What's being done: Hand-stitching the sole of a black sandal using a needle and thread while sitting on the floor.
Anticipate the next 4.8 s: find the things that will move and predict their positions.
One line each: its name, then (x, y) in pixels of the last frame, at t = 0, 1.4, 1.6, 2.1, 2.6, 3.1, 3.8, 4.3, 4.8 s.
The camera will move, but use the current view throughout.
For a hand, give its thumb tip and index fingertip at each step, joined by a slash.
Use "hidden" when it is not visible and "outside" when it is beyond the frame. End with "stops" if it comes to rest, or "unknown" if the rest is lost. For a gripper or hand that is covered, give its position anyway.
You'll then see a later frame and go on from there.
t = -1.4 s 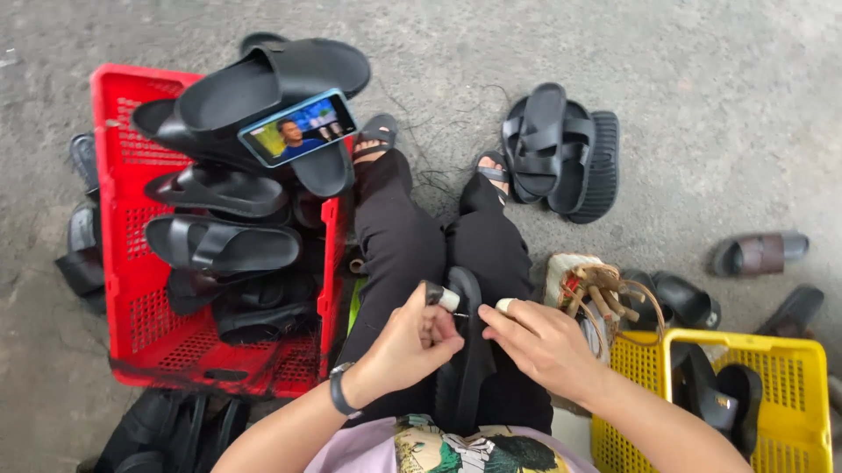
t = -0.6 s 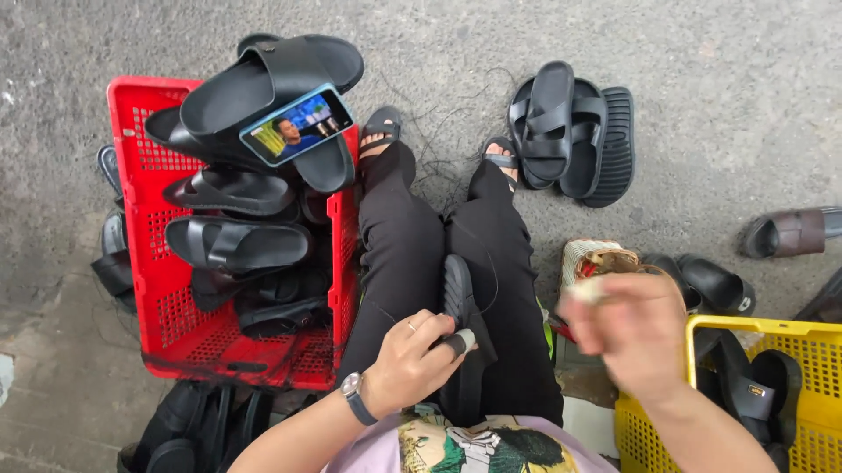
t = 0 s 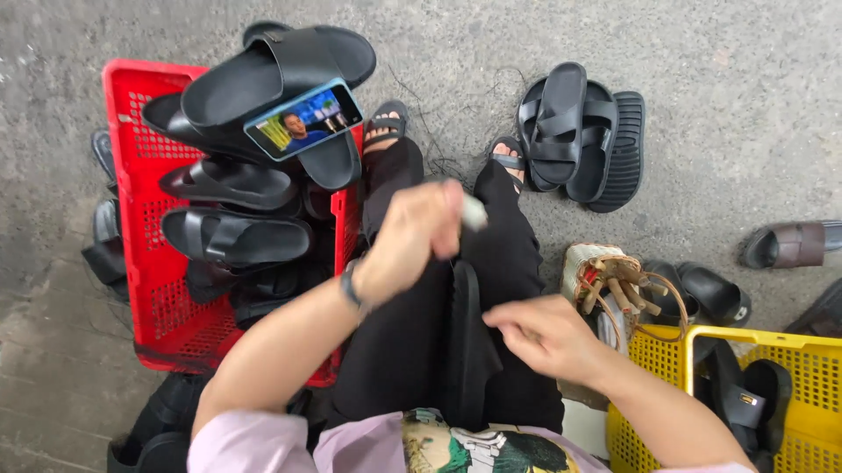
wooden-handled stitching awl: (526, 335) (504, 314) (499, 311) (561, 330) (574, 321) (540, 347) (528, 326) (502, 318) (502, 324)
left hand: (457, 218)/(457, 242) (451, 357)/(457, 337) (454, 321)/(438, 307) (481, 315)/(471, 323) (481, 351)/(457, 338) (461, 292)/(473, 318) (450, 315)/(448, 270) (471, 333)/(449, 297) (448, 321)/(434, 314)
right hand: (505, 325)/(489, 322) (498, 319)/(491, 304) (492, 321)/(488, 301) (570, 341)/(527, 324) (582, 322)/(569, 312) (518, 339)/(503, 335) (521, 334)/(489, 312) (496, 324)/(490, 315) (493, 328)/(493, 312)

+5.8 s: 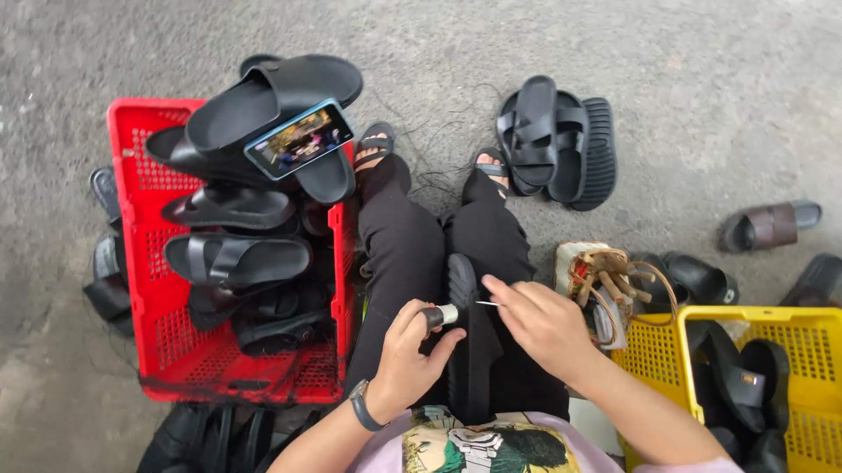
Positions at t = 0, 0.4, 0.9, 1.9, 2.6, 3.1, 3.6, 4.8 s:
black slide sandal with wide strap: (468, 339) (473, 340) (477, 338) (491, 342) (493, 340) (477, 338) (474, 356) (468, 350)
wooden-handled stitching awl: (510, 306) (514, 360) (531, 352) (607, 340) (542, 297) (536, 290) (544, 296) (549, 293)
red thread snips: (573, 333) (573, 333) (573, 333) (584, 330) (505, 297) (502, 297) (508, 310) (509, 299)
left hand: (460, 331)/(443, 326) (321, 283)/(317, 283) (446, 325)/(443, 337) (511, 304)/(503, 304) (495, 292)/(488, 284) (449, 284)/(455, 276) (494, 296)/(481, 299) (465, 292)/(446, 288)
right hand: (498, 302)/(488, 283) (499, 352)/(492, 350) (510, 345)/(503, 347) (579, 339)/(579, 321) (495, 304)/(499, 282) (495, 302)/(495, 281) (502, 317)/(504, 291) (497, 305)/(497, 284)

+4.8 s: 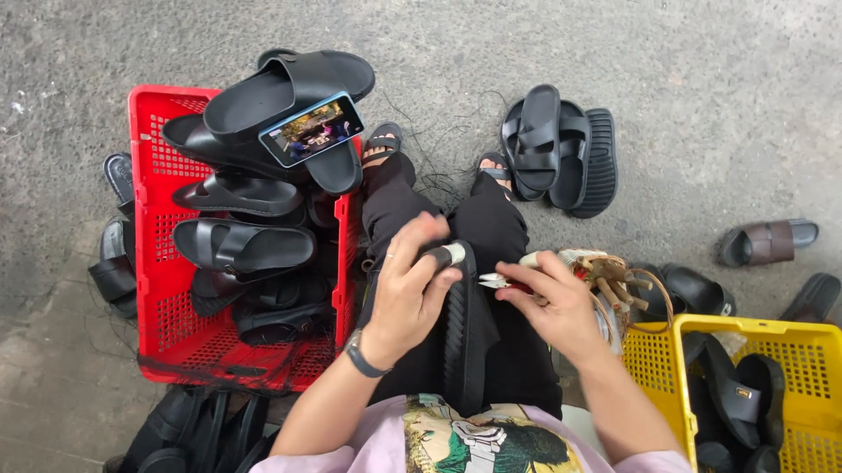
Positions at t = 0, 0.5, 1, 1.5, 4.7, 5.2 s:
black slide sandal with wide strap: (466, 328) (455, 336) (463, 317) (266, 315) hidden hidden
wooden-handled stitching awl: (546, 279) (488, 295) (584, 281) (593, 363) (556, 228) (542, 205)
red thread snips: (507, 282) (468, 290) (550, 257) (574, 347) (564, 338) (564, 338)
left hand: (465, 268)/(446, 264) (451, 304)/(425, 318) (484, 379)/(456, 324) (268, 331)/(239, 316) unknown
right hand: (496, 289)/(496, 269) (471, 280)/(480, 275) (545, 263)/(552, 236) (572, 354)/(574, 342) (563, 204)/(566, 197) (543, 183)/(553, 172)

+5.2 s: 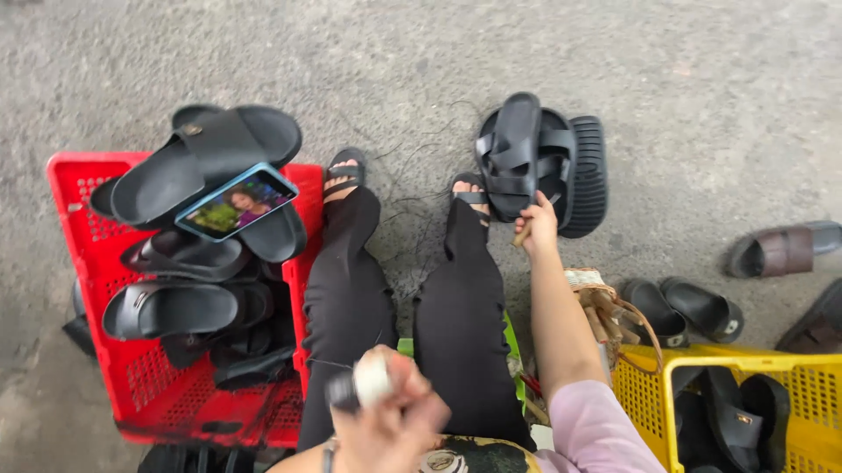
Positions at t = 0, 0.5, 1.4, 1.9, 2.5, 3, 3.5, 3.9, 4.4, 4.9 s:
black sandal with crossed straps: (513, 154) (508, 233) (396, 430) (391, 454) (387, 448) outside outside outside outside outside
wooden-handled stitching awl: (524, 234) (523, 373) outside outside outside outside outside outside outside outside
left hand: (428, 416)/(417, 397) outside/(390, 402) outside/(380, 457) outside outside outside outside outside outside outside
right hand: (524, 212)/(537, 194) (519, 323)/(516, 307) outside outside outside outside outside outside outside outside

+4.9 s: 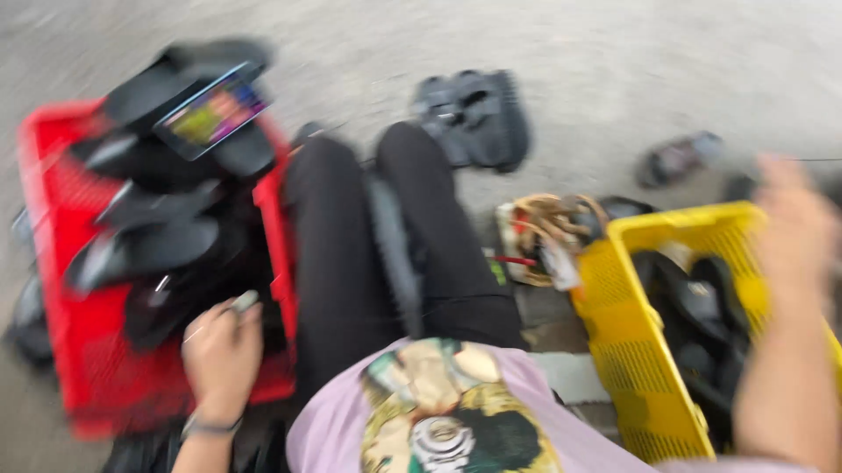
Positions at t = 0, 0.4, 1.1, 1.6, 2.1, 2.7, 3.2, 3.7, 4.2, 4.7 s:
black sandal with crossed straps: (395, 250) (395, 250) (392, 235) (381, 235) (378, 226) (381, 231) (380, 237) (388, 235) (395, 235) (394, 239)
wooden-handled stitching awl: (776, 197) (514, 304) (462, 288) (461, 289) (464, 285) (463, 295) (453, 305) (492, 293) (459, 289) (443, 298)
left hand: (251, 307)/(245, 326) (192, 308)/(182, 301) (419, 313)/(388, 302) (419, 307)/(389, 281) (415, 308)/(388, 284) (421, 306)/(392, 282) (413, 349)/(400, 343) (404, 302)/(397, 292) (410, 309)/(398, 288) (405, 308)/(389, 286)
right hand: (775, 198)/(775, 163) (524, 303)/(503, 296) (460, 296)/(421, 291) (462, 297)/(424, 289) (465, 293)/(428, 288) (460, 306)/(428, 287) (443, 306)/(437, 292) (491, 301)/(458, 283) (460, 298)/(424, 289) (441, 303)/(422, 290)

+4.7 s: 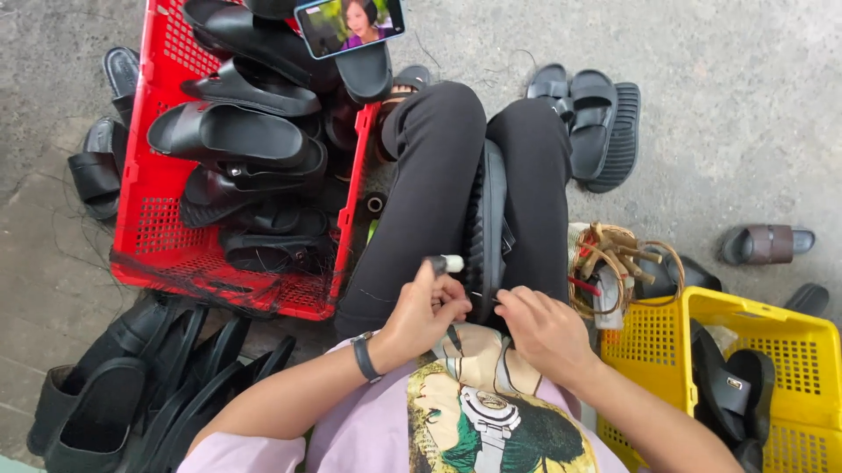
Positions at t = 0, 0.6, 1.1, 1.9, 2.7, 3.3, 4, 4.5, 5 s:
black sandal with crossed straps: (488, 230) (490, 228) (486, 223) (491, 229) (502, 220) (502, 220) (493, 241) (484, 235) (484, 235)
wooden-handled stitching awl: (513, 306) (540, 310) (515, 298) (520, 305) (547, 316) (538, 359) (594, 326) (552, 356) (521, 302)
left hand: (467, 300)/(457, 272) (472, 309)/(466, 288) (474, 303)/(466, 277) (476, 304)/(461, 274) (506, 325)/(481, 322) (537, 373)/(507, 351) (503, 329)/(467, 303) (478, 285)/(492, 309) (421, 162)/(421, 180)
right hand: (508, 310)/(495, 290) (535, 318)/(504, 297) (517, 315)/(493, 290) (505, 309)/(501, 292) (522, 326)/(519, 290) (526, 365)/(522, 359) (570, 349)/(570, 321) (532, 346)/(515, 339) (517, 319)/(504, 291)

